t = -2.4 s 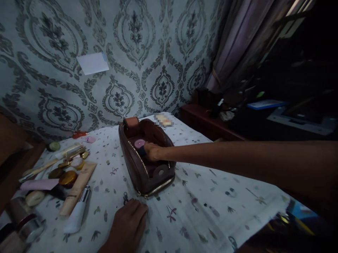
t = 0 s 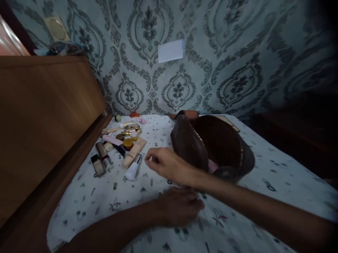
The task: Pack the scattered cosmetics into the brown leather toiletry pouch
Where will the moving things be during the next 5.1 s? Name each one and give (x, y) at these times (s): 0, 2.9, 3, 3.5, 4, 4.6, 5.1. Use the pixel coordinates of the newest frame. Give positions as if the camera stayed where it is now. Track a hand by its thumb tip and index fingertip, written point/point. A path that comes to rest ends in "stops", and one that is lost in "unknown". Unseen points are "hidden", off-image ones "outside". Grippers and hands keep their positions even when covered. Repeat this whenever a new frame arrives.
gold square compact with black round center: (132, 128) (131, 127) (130, 128) hidden hidden (150, 133) (150, 133)
right hand: (148, 163)/(147, 165) (127, 131)/(131, 126) (127, 129)/(131, 126) unknown

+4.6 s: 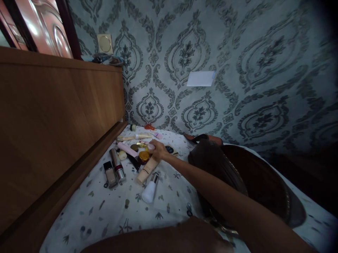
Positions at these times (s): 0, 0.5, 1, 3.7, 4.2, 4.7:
small jar with yellow lid: (151, 148) (152, 145) (161, 162) (164, 175) stops
beige cosmetic tube: (148, 169) (148, 169) (148, 169) (143, 169) (149, 173) (172, 167)
left hand: outside outside/(232, 251) unknown
right hand: (148, 150)/(149, 144) (153, 143)/(151, 143) (168, 165)/(159, 154) (148, 152)/(150, 151) (151, 164)/(154, 162) (189, 158)/(185, 159)

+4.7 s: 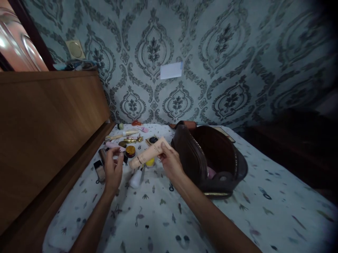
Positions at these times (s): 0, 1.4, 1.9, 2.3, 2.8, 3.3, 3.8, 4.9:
beige cosmetic tube: (149, 153) (158, 162) (161, 161) (163, 163) (214, 156) (311, 154) (326, 163) (229, 138)
left hand: (122, 152)/(121, 149) (146, 141)/(148, 140) (147, 146)/(149, 142) (146, 147)/(147, 143) (177, 139)/(175, 134) (216, 142)/(214, 139) (208, 156)/(211, 154) (205, 158)/(211, 154)
right hand: (161, 143)/(160, 144) (169, 169)/(160, 170) (166, 175)/(165, 163) (169, 177)/(168, 164) (224, 170)/(221, 161) (301, 167)/(295, 159) (302, 173)/(304, 164) (221, 134)/(215, 132)

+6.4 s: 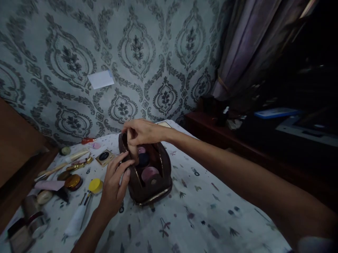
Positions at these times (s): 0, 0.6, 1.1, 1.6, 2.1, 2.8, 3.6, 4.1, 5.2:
beige cosmetic tube: (132, 145) (148, 151) (150, 150) (148, 151) (147, 151) (147, 151) (148, 152) stops
right hand: (131, 141)/(123, 134) (145, 146)/(139, 141) (149, 143)/(140, 138) (147, 146)/(138, 141) (144, 151)/(132, 135) (144, 151)/(133, 133) (146, 148)/(138, 139) stops

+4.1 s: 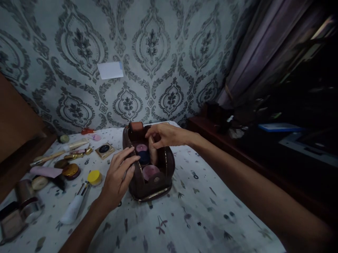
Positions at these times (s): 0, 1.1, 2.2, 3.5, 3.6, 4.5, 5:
gold square compact with black round center: (105, 150) (105, 150) (105, 150) (105, 150) (105, 150) (104, 151) (97, 160)
left hand: (131, 165)/(140, 158) (131, 166)/(140, 158) (89, 170)/(95, 162) (83, 163)/(86, 158) (93, 159)/(94, 154) (103, 158)/(104, 149) (93, 168)/(100, 155)
right hand: (152, 145)/(145, 139) (153, 146)/(144, 137) (94, 221)/(100, 229) (100, 196)/(92, 197) stops

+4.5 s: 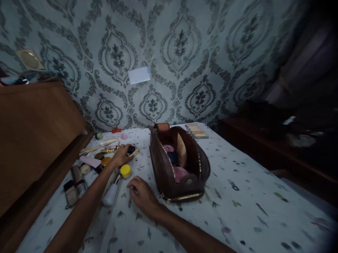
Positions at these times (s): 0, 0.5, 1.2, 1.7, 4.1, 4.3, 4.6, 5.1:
gold square compact with black round center: (132, 150) (126, 158) stops
small jar with yellow lid: (126, 171) (126, 171) (124, 172) (124, 175) (113, 176) (113, 176) (113, 176) hidden
silver bottle with red band: (79, 181) (79, 181) (79, 181) (79, 181) (68, 178) (78, 179) (106, 177) (115, 178)
left hand: (131, 156)/(131, 148) (123, 164)/(128, 153) (126, 176)/(129, 167) (126, 180)/(126, 169) unknown
right hand: (133, 192)/(126, 191) (131, 191)/(125, 190) (133, 189)/(128, 181) (132, 186)/(130, 175) (70, 185)/(79, 181) (85, 187)/(90, 180) (113, 185)/(115, 177) (122, 185)/(124, 176)

